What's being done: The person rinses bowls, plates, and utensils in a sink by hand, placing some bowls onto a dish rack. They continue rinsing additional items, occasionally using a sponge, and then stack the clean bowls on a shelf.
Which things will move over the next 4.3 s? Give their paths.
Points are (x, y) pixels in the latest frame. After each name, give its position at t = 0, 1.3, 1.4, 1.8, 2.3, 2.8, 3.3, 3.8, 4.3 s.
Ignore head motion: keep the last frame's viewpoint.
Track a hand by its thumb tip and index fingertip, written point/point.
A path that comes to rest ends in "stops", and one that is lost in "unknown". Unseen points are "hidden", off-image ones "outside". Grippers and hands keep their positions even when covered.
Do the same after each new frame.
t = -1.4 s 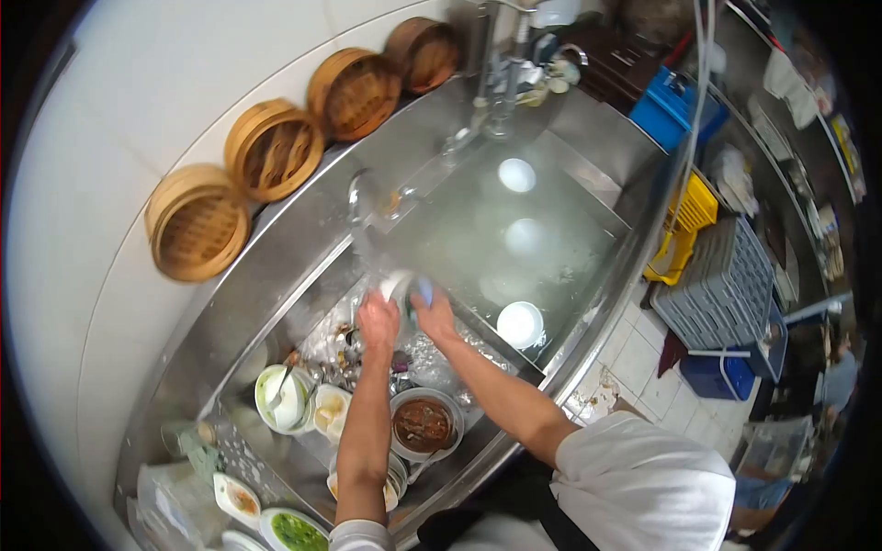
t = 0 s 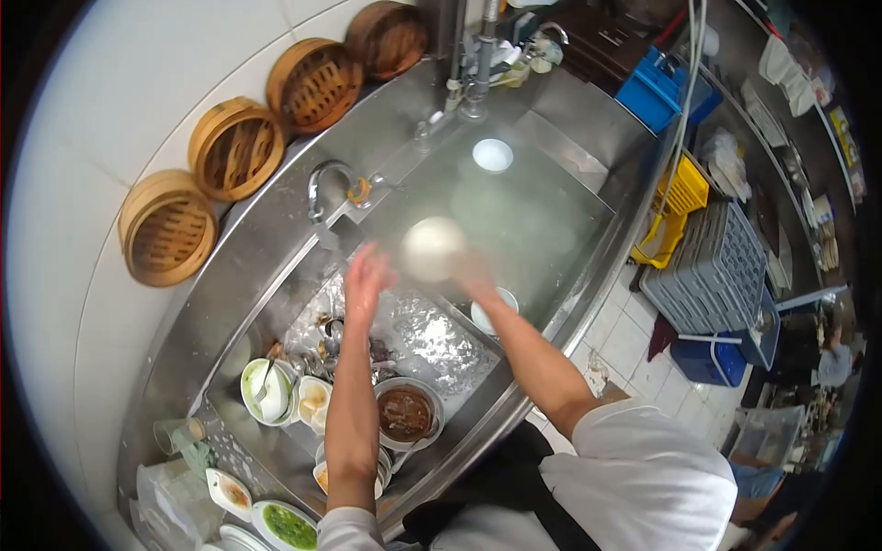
curved chrome faucet spout: (325, 168) (325, 168) (325, 168) (325, 168) (326, 166) (327, 165) (390, 143) stops
small white bowl: (493, 311) (493, 311) (494, 312) (512, 246) (531, 239) (549, 233) (555, 182) (733, 232) (755, 228)
small white bowl: (492, 154) (492, 154) (492, 154) (492, 154) (492, 154) (492, 154) (492, 154) (491, 196) (715, 155)
left hand: (384, 259)/(378, 249) (498, 297)/(491, 266) (490, 301)/(481, 278) (497, 232)/(498, 242) (502, 248)/(496, 243) (362, 185)/(323, 191) (480, 163)/(470, 173) (477, 198)/(474, 182) (714, 149)/(713, 142)
right hand: (446, 258)/(459, 254) (525, 240)/(529, 244) (517, 250)/(519, 255) (524, 246)/(522, 241) (545, 253)/(546, 249) (561, 232)/(565, 225) (576, 200)/(576, 176) (730, 240)/(732, 236) (754, 236)/(760, 235)

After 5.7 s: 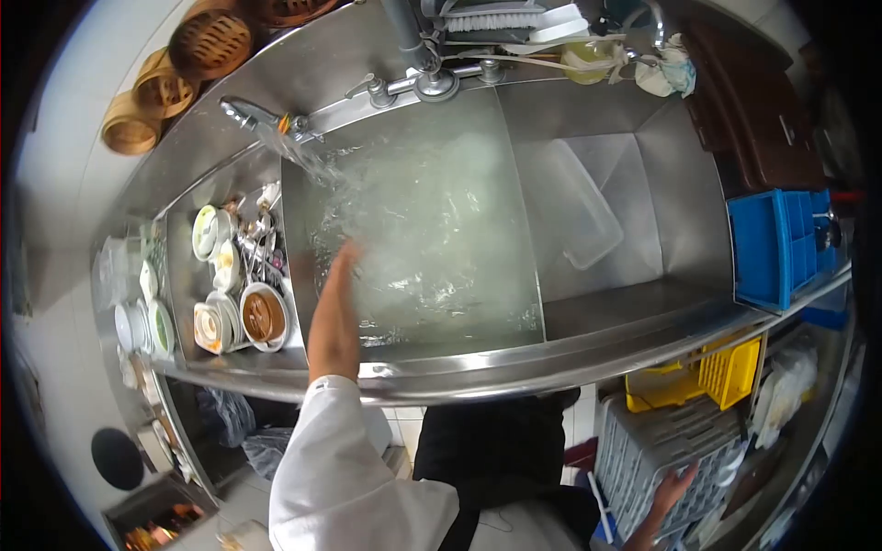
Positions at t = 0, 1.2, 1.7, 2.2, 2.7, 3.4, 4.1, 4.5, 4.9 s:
small white bowl: hidden (479, 223) (707, 492) (717, 466) stops
small cream bowl: hidden hidden (504, 242) (692, 452) (702, 469) (712, 487) stops
small white bowl: hidden hidden hidden hidden hidden hidden hidden (471, 301) (525, 282)
left hand: (375, 244)/(363, 229) (449, 250)/(448, 239) (449, 247)/(448, 218) (713, 473)/(719, 466) (693, 425)/(702, 413) (487, 270)/(482, 252) (458, 305)/(461, 297) (461, 306)/(470, 298) (490, 283)/(492, 271)
right hand: (677, 470)/(696, 461) (516, 270)/(543, 240) (694, 500)/(703, 504) (711, 504)/(711, 493) (704, 489)/(717, 487) (649, 480)/(673, 472) (555, 357)/(563, 333) (487, 319)/(515, 301) (564, 321)/(582, 280)

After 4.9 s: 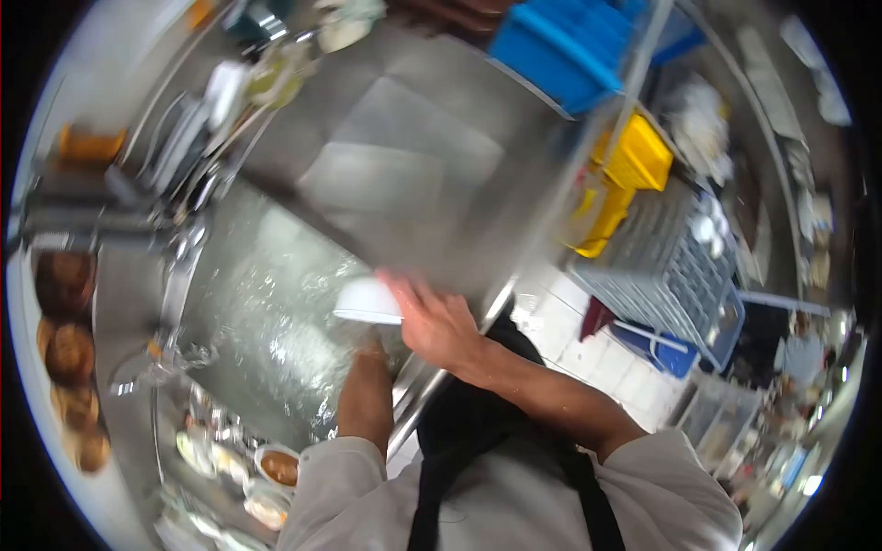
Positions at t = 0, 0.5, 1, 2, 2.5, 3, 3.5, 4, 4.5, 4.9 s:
small white bowl: (369, 300) (511, 247) (569, 247) (707, 263) stops
small white bowl: hidden hidden (356, 294) (744, 262) (759, 289) (770, 273) (721, 258) hidden hidden hidden
small white bowl: hidden hidden hidden hidden (733, 289) (724, 259) stops
left hand: (380, 295)/(373, 285) (348, 295)/(342, 294) (357, 311)/(352, 298) (695, 248)/(694, 236) (716, 276)/(719, 269) (729, 264)/(729, 252) (597, 285)/(589, 273) (372, 314)/(366, 304) (349, 330)/(346, 318) (358, 351)/(356, 326)
right hand: (412, 307)/(390, 271) (562, 256)/(569, 222) (574, 261)/(581, 238) (713, 277)/(724, 262) (743, 290)/(736, 287) (741, 276)/(742, 269) (722, 234)/(726, 227) (686, 282)/(689, 265) (449, 355)/(433, 333) (346, 311)/(336, 284)

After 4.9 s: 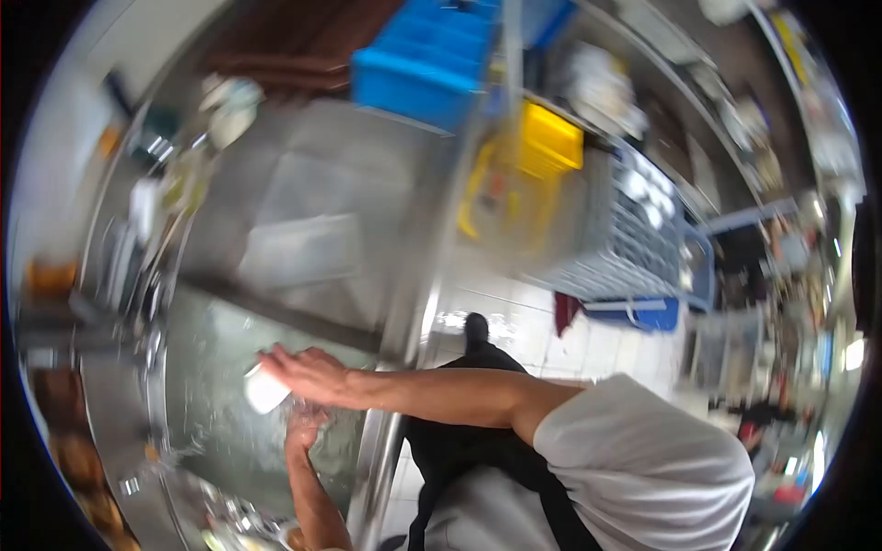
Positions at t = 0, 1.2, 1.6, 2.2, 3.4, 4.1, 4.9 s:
small cream bowl: (266, 387) (635, 210) stops
left hand: (326, 411)/(318, 389) (643, 253)/(637, 243) (565, 277)/(555, 267) (234, 337)/(221, 338) (265, 421)/(257, 419) (249, 408)/(238, 404) (232, 418)/(224, 410)
right hand: (292, 375)/(277, 353) (663, 255)/(659, 251) (668, 230)/(672, 218) (590, 270)/(586, 246) (294, 361)/(286, 355) (297, 350)/(296, 343) (284, 362)/(265, 343)

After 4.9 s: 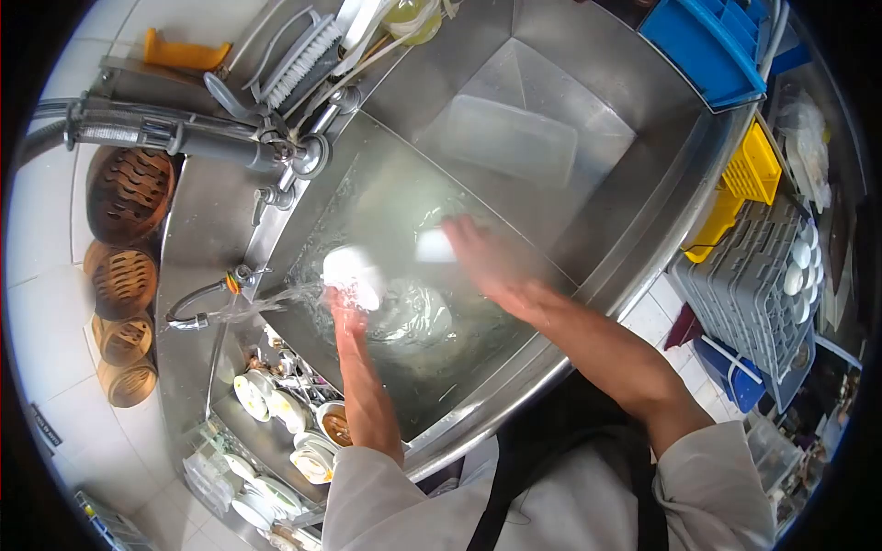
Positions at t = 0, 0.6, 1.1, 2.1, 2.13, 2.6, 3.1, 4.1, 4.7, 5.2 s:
small white bowl: (437, 245) (777, 336) (789, 312) stops
small white bowl: (351, 275) (732, 243) (773, 298) (794, 343) stops
small white bowl: hidden (781, 323) (821, 342) stops
small white bowl: hidden hidden hidden hidden hidden hidden hidden (783, 279) (784, 301) (782, 308)
left hand: (349, 281)/(342, 268) (728, 229)/(736, 184) (797, 314)/(800, 300) (801, 347)/(808, 329) (801, 349)/(808, 328) (484, 318)/(465, 312) (425, 226)/(404, 220) (376, 284)/(365, 274) (408, 261)/(377, 246) (380, 220)/(380, 214)
right hand: (474, 250)/(461, 219) (778, 351)/(781, 347) (801, 333)/(800, 327) (788, 350)/(791, 347) (785, 349)/(791, 347) (775, 354)/(793, 348) (736, 353)/(746, 332) (775, 302)/(795, 291) (782, 306)/(800, 295) (713, 326)/(717, 303)

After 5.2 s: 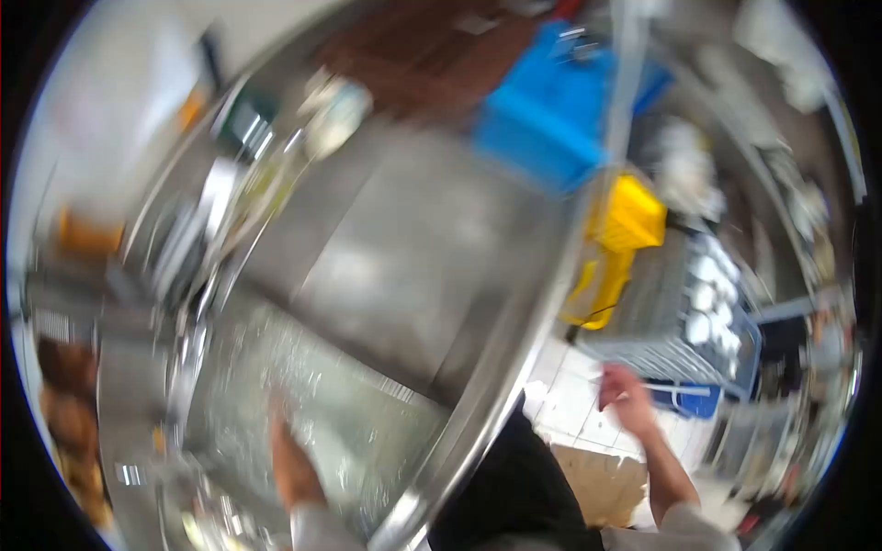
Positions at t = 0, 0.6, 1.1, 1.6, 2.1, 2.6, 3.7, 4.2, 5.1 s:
large round white bowl: hidden (267, 352) (725, 49) hidden hidden hidden hidden (674, 12) (674, 12)
square white dish: hidden hidden hidden hidden hidden hidden (281, 455) (496, 346) (695, 26)
stack of square white dishes: hidden hidden hidden hidden hidden hidden (248, 435) (283, 412) (612, 104)
left hand: (278, 370)/(278, 364) (225, 436)/(184, 396) (546, 164)/(521, 143) (402, 472)/(384, 477) (350, 480)/(319, 494) (329, 443)/(324, 443) (253, 471)/(258, 417) (288, 427)/(281, 409) (614, 101)/(596, 101)
right hand: (607, 397)/(604, 377) (328, 339)/(321, 291) (743, 76)/(745, 69) (668, 24)/(672, 21) (675, 74)/(690, 61) (383, 462)/(383, 434) (293, 453)/(277, 423) (552, 361)/(520, 340) (689, 41)/(704, 28)

